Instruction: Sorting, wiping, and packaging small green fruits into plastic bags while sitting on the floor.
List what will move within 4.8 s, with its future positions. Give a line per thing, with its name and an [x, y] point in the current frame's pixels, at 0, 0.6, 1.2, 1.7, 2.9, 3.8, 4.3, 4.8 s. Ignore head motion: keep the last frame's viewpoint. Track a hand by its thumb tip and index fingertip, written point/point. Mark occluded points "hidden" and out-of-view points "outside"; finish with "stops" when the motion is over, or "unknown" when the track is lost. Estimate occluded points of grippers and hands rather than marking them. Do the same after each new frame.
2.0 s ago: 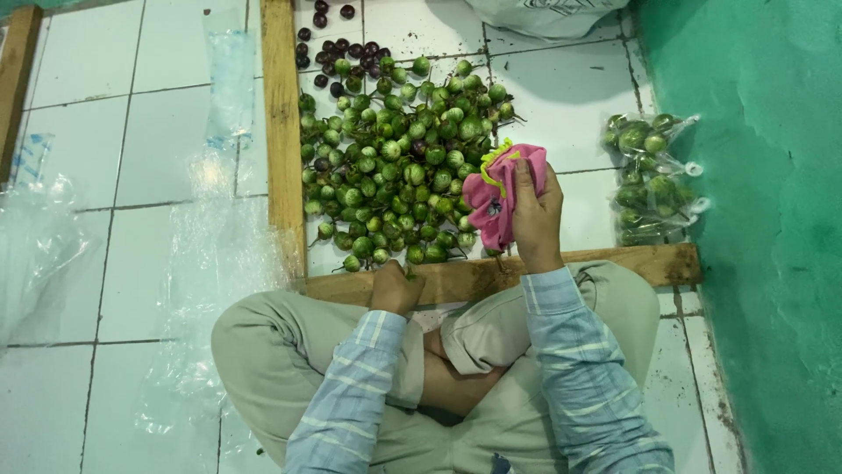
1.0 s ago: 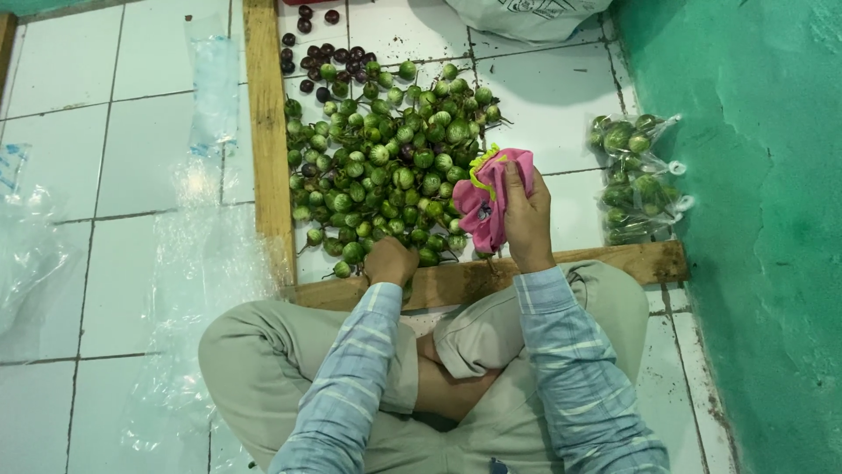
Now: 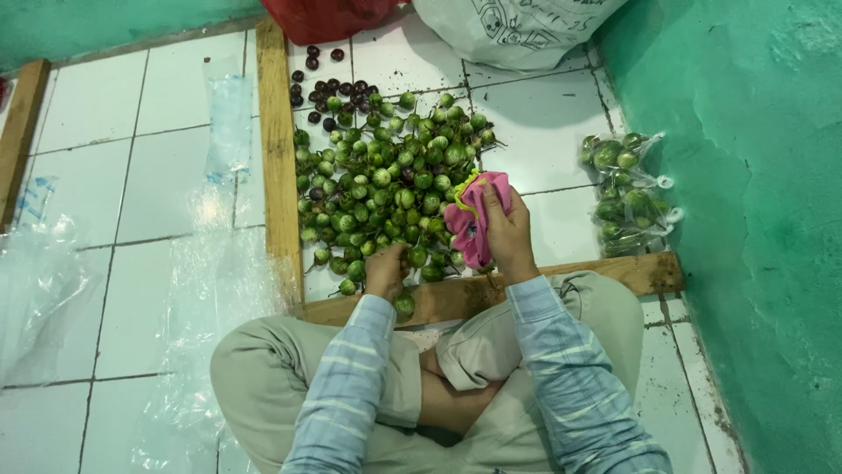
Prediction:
pink cloth with yellow trim: [475, 217] [422, 236] [448, 215] [433, 248] [449, 222] [432, 234] [412, 236] [436, 233]
left hand: [408, 247]/[407, 254] [408, 228]/[411, 234] [385, 216]/[394, 223] [412, 233]/[417, 232] [437, 268]/[418, 236] [409, 242]/[416, 236] [408, 244]/[407, 219] [398, 236]/[404, 219]
right hand: [483, 184]/[479, 197] [413, 230]/[416, 218] [478, 188]/[459, 207] [425, 225]/[428, 248] [443, 200]/[450, 197] [422, 235]/[431, 231] [402, 238]/[408, 212] [430, 221]/[421, 216]

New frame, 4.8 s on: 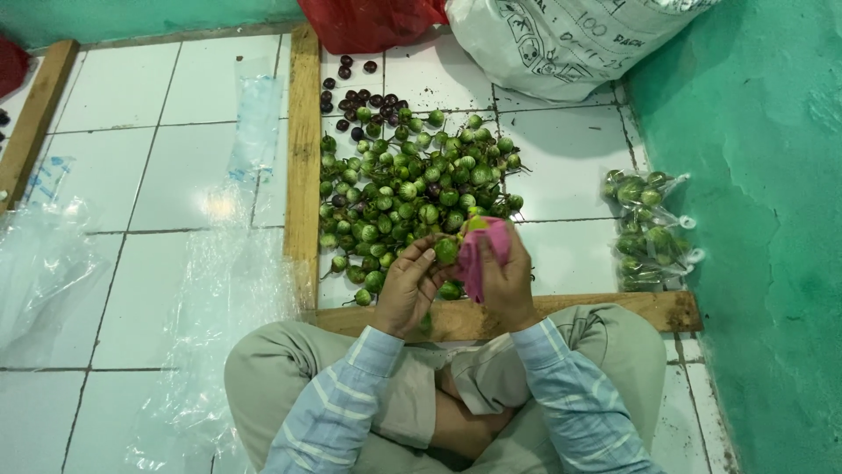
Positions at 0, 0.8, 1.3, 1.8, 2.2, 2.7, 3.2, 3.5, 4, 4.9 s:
pink cloth with yellow trim: [482, 253] [490, 242] [450, 259] [503, 243] [507, 240] [510, 240] [512, 239] [506, 243] [493, 248] [482, 258]
small round green fruit: [446, 250] hidden hidden hidden hidden [446, 315] stops
small round green fruit: hidden hidden hidden hidden hidden hidden hidden hidden [446, 269] [446, 251]
left hand: [433, 252]/[440, 235] [463, 279]/[466, 262] [445, 256]/[445, 255] [457, 298]/[439, 295] [444, 307]/[435, 305] [446, 305]/[417, 303] [413, 278]/[409, 283] [426, 280]/[426, 276] [428, 249]/[435, 250] [430, 248]/[436, 252]
right hand: [477, 241]/[467, 235] [493, 224]/[498, 212] [443, 266]/[450, 241] [495, 222]/[498, 230] [502, 220]/[505, 226] [503, 222]/[508, 227] [505, 220]/[510, 226] [497, 225]/[503, 227] [489, 228]/[480, 227] [492, 226]/[481, 249]

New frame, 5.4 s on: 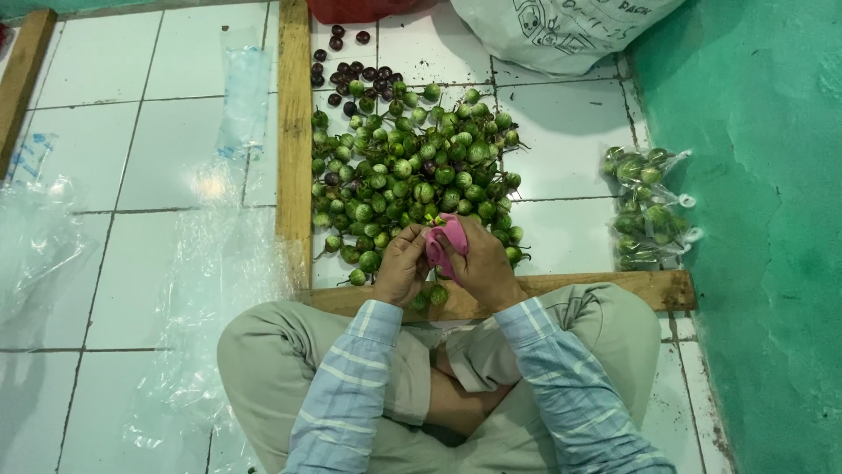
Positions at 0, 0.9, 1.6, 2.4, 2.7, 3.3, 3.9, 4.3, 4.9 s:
pink cloth with yellow trim: [445, 244] [471, 234] [501, 224] [446, 250] [450, 253] [485, 235] [486, 239] [473, 263] [481, 269]
left hand: [427, 230]/[432, 235] [425, 225]/[434, 236] [407, 266]/[397, 268] [427, 260]/[423, 228] [439, 264]/[432, 227] [423, 282]/[418, 267] [426, 282]/[417, 282] [430, 266]/[419, 278] [400, 269]/[392, 265]
right hand: [438, 238]/[441, 217] [481, 205]/[462, 223] [511, 196]/[508, 204] [440, 229]/[436, 234] [444, 239]/[436, 238] [479, 213]/[483, 222] [481, 222]/[487, 226] [474, 281]/[488, 258] [421, 281]/[423, 262]

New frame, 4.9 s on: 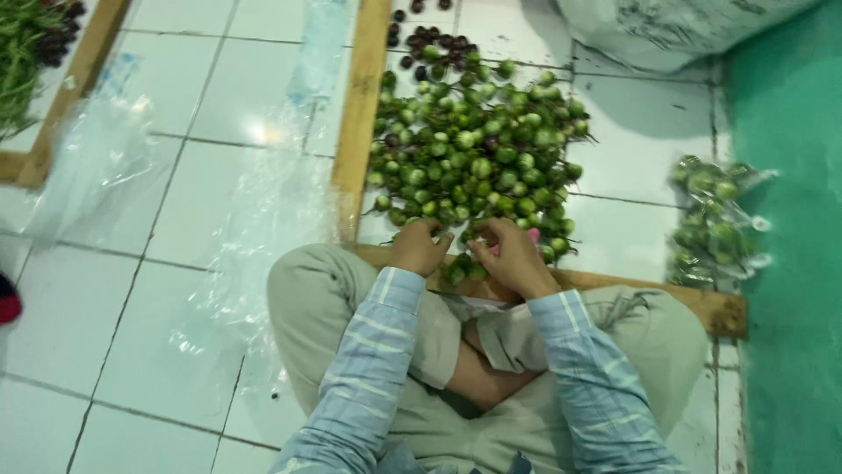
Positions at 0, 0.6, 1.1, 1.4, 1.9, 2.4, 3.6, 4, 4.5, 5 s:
small clear plastic bag: hidden hidden [268, 228] [267, 201] [361, 166] [448, 189] [433, 190] [431, 193] [430, 192] [447, 199]
left hand: [449, 234]/[439, 230] [274, 234]/[253, 229] [243, 228]/[239, 225] [230, 212]/[237, 210] [312, 159]/[301, 153] [475, 200]/[464, 195] [434, 178]/[440, 176] [435, 178]/[441, 178] [435, 178]/[442, 176] [466, 196]/[476, 201]
right hand: [470, 248]/[474, 231] [321, 234]/[329, 231] [280, 220]/[290, 216] [288, 186]/[309, 172] [403, 156]/[401, 157] [458, 207]/[448, 186] [464, 255]/[462, 246] [454, 258]/[456, 243] [478, 209]/[475, 200] [471, 208]/[467, 205]

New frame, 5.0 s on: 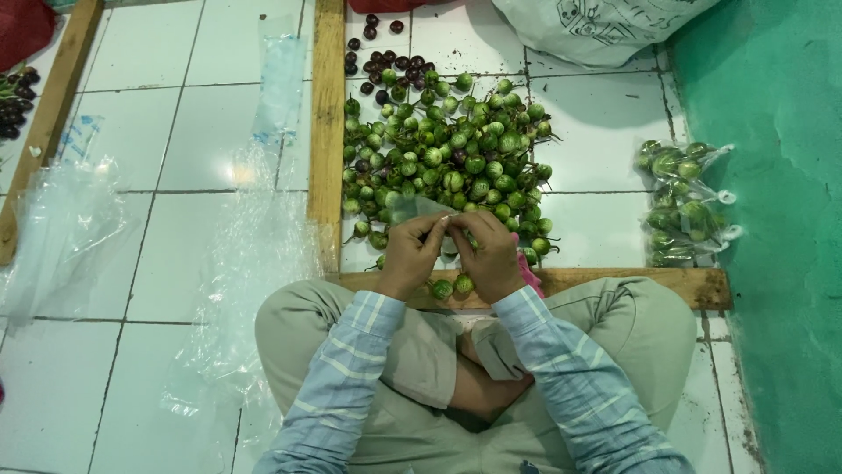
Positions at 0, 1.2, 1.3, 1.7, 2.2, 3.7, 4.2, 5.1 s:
small clear plastic bag: [426, 220] [426, 231] [431, 231] [429, 242] [423, 232] [435, 244] stops
small round green fruit: [463, 284] [462, 245] [463, 226] hidden hidden hidden hidden hidden
left hand: [444, 214]/[455, 217] [417, 205]/[423, 196] [423, 205]/[427, 195] [423, 210]/[430, 202] [402, 198]/[406, 189] [430, 212]/[438, 211] [431, 207]/[440, 204] [426, 227]/[437, 215]
right hand: [451, 224]/[447, 223] [457, 261]/[461, 249] [467, 240]/[461, 212] [431, 221]/[432, 208] [452, 220]/[457, 224] [438, 237]/[453, 226] [453, 234]/[455, 232] [436, 273]/[440, 253]

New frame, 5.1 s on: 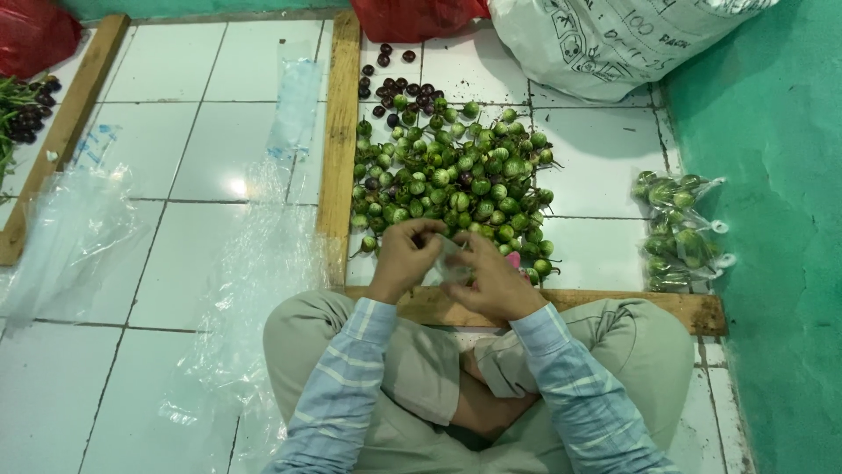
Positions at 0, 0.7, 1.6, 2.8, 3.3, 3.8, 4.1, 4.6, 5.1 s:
small clear plastic bag: [445, 261] [461, 233] [481, 244] [471, 287] [520, 282] [476, 264] [482, 256] [508, 283] [484, 253]
left hand: [437, 241]/[447, 230] [474, 255]/[488, 261] [482, 270]/[490, 269] [462, 289]/[461, 298] [492, 264]/[501, 259] [471, 260]/[479, 253] [480, 246]/[481, 229] [501, 265]/[505, 268] [474, 243]/[477, 243]
right hand: [445, 286]/[448, 267] [455, 250]/[477, 248] [479, 214]/[516, 236] [484, 278]/[485, 285] [488, 261]/[485, 259] [475, 248]/[473, 240] [484, 244]/[478, 234] [490, 240]/[490, 235] [481, 257]/[484, 232]

